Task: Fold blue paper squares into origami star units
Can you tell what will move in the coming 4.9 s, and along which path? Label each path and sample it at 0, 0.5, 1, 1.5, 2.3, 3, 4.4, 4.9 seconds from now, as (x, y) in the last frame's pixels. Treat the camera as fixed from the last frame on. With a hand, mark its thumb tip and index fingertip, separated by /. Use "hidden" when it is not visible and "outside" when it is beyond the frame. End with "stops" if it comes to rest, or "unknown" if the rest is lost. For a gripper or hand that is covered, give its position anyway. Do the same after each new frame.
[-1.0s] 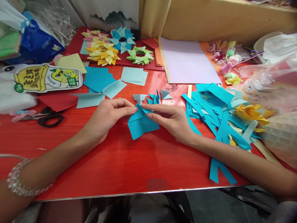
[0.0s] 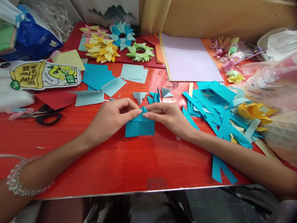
teal origami paper: (140, 124) (142, 129) (142, 120) (148, 115) (146, 119) (146, 121) (147, 103) (146, 107)
left hand: (143, 110)/(140, 116) (145, 113)/(142, 117) (135, 100)/(134, 106) (143, 109)/(138, 111) (142, 109)/(138, 113) (144, 111)/(140, 114) (146, 113)/(142, 116) (144, 111)/(138, 115)
right hand: (144, 117)/(139, 113) (143, 119)/(139, 110) (149, 107)/(149, 113) (149, 107)/(147, 110) (149, 109)/(142, 103) (146, 115)/(140, 108) (147, 111)/(144, 115) (146, 113)/(145, 118)

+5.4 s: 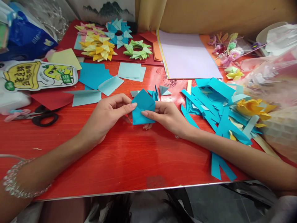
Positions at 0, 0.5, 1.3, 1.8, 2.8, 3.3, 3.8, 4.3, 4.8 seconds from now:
teal origami paper: (143, 107) (142, 109) (145, 116) (143, 116) (146, 116) (144, 117) (140, 105) (140, 103) (143, 107)
left hand: (138, 105)/(134, 111) (136, 104)/(135, 101) (135, 107)/(143, 105) (136, 105)/(137, 111) (143, 113)/(140, 114) (141, 108)/(138, 114) (133, 99)/(132, 103) (136, 103)/(135, 105) (139, 108)/(138, 102)
right hand: (142, 113)/(143, 119) (147, 105)/(147, 109) (148, 105)/(145, 104) (145, 109)/(140, 101) (146, 106)/(144, 111) (142, 113)/(144, 115) (149, 100)/(142, 108) (149, 102)/(138, 102) (149, 106)/(143, 100)

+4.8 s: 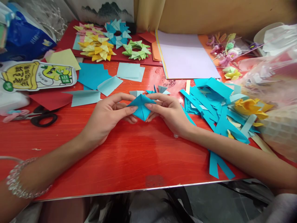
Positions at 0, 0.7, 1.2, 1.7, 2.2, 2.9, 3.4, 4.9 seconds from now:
teal origami paper: (142, 107) (138, 105) (142, 112) (139, 113) (139, 113) (137, 120) (139, 114) (140, 107)
left hand: (138, 108)/(137, 102) (133, 102)/(137, 92) (138, 105)/(143, 102) (136, 107)/(140, 105) (144, 110)/(141, 104) (140, 110)/(139, 116) (141, 111)/(138, 115) (138, 108)/(137, 106)
right hand: (148, 105)/(142, 100) (146, 108)/(139, 106) (146, 106)/(147, 103) (144, 111)/(144, 106) (145, 108)/(148, 108) (141, 114)/(141, 114) (143, 109)/(143, 112) (144, 105)/(144, 109)

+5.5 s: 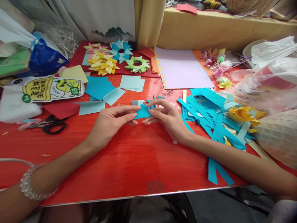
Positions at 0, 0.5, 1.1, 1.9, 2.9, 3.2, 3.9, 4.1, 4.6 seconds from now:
teal origami paper: (143, 112) (142, 113) (142, 114) (141, 114) (141, 117) (141, 118) (140, 115) (141, 120) (139, 124)
left hand: (138, 114)/(140, 106) (138, 115)/(141, 111) (138, 114)/(140, 113) (142, 117)/(141, 120) (142, 119)/(140, 123) (142, 121)/(138, 126) (144, 122)/(142, 121) (142, 118)/(139, 120) (143, 118)/(136, 128)
right hand: (150, 110)/(148, 107) (150, 110)/(146, 110) (149, 112)/(145, 114) (145, 116)/(144, 111) (144, 118)/(144, 120) (143, 119)/(144, 122) (144, 118)/(145, 120) (143, 121)/(144, 123) (141, 128)/(142, 134)

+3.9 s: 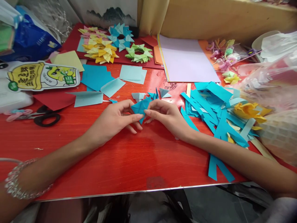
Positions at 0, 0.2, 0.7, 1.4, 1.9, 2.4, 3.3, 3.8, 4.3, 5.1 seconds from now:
teal origami paper: (141, 108) (142, 114) (140, 118) (145, 116) (137, 108) (137, 108) (139, 114) (139, 121) (140, 121) (139, 108)
left hand: (146, 116)/(143, 115) (143, 111)/(140, 113) (144, 112)/(137, 122) (142, 119)/(154, 108) (141, 108)/(141, 100) (142, 109)/(142, 107) (141, 107)/(138, 113) (144, 115)/(139, 120) (145, 116)/(140, 122) (125, 92)/(133, 90)
right hand: (146, 112)/(147, 114) (144, 114)/(145, 117) (142, 122)/(143, 128) (146, 115)/(142, 119) (144, 115)/(138, 117) (145, 114)/(142, 123) (143, 119)/(143, 127) (141, 124)/(142, 132) (141, 125)/(145, 131) (144, 114)/(149, 124)

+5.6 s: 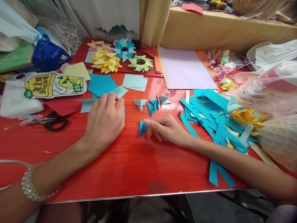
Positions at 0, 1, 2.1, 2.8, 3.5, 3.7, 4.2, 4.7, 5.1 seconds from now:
teal origami paper: (142, 128) (139, 115) stops
pale blue creased paper square: (118, 93) (142, 95) (148, 122) (149, 123) (149, 122) (148, 122) (147, 127) (148, 128) (148, 125)
left hand: (126, 108)/(128, 100) (134, 118)/(140, 101) (137, 123)/(144, 117) (138, 127)/(148, 125) (139, 126)/(146, 122) (142, 124)/(145, 122) (144, 118)/(142, 120) (144, 120)/(138, 124) (143, 119)/(136, 127)
right hand: (145, 122)/(149, 138) (149, 113)/(142, 108) (153, 108)/(144, 108) (152, 109)/(144, 110) (148, 119)/(141, 106) (148, 119)/(141, 106) (145, 124)/(139, 106) (145, 122)/(141, 104) (145, 120)/(143, 103)

